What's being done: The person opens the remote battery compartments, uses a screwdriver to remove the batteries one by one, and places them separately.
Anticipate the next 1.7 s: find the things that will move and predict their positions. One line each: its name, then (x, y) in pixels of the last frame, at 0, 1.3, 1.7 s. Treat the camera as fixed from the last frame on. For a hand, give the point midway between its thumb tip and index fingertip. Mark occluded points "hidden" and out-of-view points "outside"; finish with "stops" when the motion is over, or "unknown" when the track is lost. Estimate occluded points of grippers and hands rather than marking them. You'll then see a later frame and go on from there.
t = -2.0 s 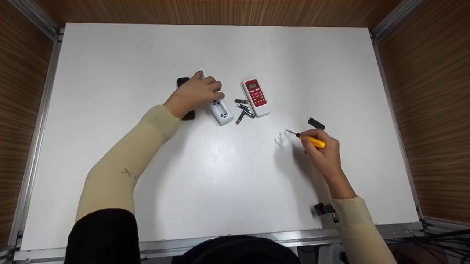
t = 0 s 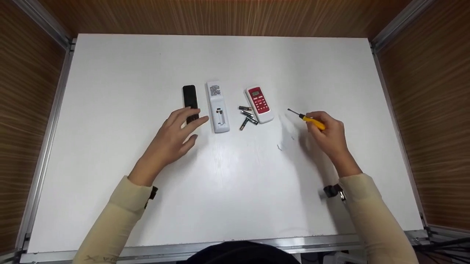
yellow-handled screwdriver: (307, 120) (311, 106) (311, 106)
left hand: (206, 125) (204, 149) (218, 138)
right hand: (312, 117) (319, 108) (318, 108)

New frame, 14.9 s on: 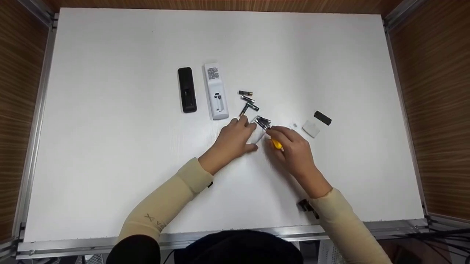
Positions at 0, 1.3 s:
black and silver battery: (264, 120) (262, 85)

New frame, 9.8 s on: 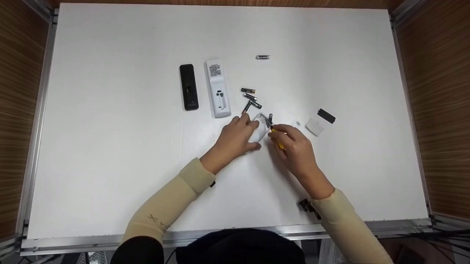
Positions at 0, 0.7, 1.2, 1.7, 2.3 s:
yellow-handled screwdriver: (276, 136) (280, 138) (277, 134) (283, 133) (322, 78)
black and silver battery: (269, 120) (270, 121) (273, 117) (303, 85) (303, 85)
right hand: (275, 135) (279, 138) (276, 134) (283, 132) (323, 76)

